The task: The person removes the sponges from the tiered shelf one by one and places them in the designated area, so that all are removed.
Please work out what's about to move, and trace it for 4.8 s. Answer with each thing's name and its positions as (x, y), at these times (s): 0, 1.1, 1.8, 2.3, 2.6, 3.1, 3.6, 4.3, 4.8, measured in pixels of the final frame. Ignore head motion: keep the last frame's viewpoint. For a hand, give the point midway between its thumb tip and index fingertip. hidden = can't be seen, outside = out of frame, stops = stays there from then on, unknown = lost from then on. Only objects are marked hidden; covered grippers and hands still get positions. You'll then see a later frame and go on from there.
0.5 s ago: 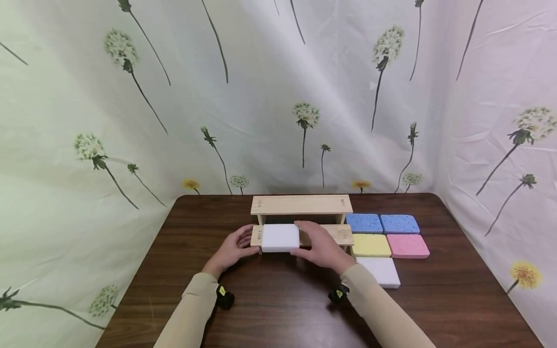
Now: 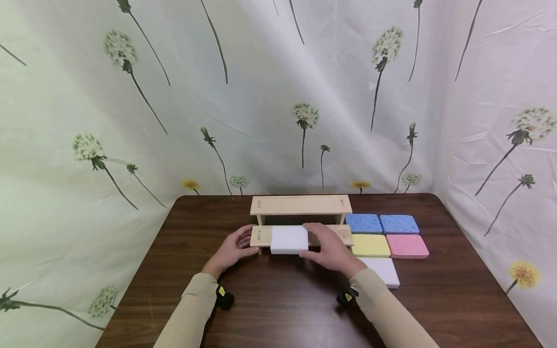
white sponge: (289, 239) (306, 242) (322, 245) (335, 248) (344, 249) (359, 250) (373, 253) (400, 257) (412, 262)
right hand: (290, 238) (307, 241) (324, 245) (336, 247) (344, 249) (360, 251) (373, 253) (401, 258) (414, 265)

